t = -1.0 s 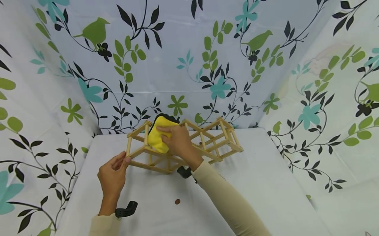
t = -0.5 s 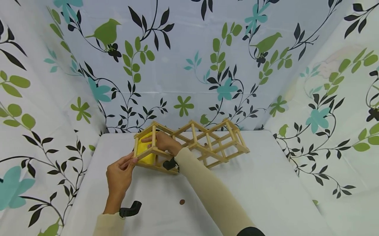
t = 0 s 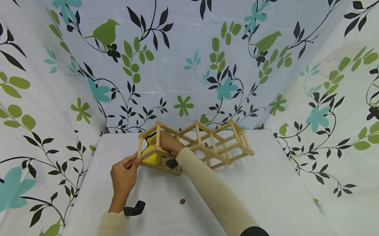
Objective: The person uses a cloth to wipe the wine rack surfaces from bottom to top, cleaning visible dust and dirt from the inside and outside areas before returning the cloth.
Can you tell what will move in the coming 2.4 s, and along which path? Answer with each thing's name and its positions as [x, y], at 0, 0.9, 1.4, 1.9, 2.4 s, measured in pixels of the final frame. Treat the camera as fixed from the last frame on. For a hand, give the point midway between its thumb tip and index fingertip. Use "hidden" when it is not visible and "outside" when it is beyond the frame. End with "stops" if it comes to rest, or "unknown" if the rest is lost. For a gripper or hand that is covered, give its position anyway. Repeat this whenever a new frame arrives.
yellow and black cloth: [159, 146] [189, 136] [201, 173] [206, 191] [204, 193]

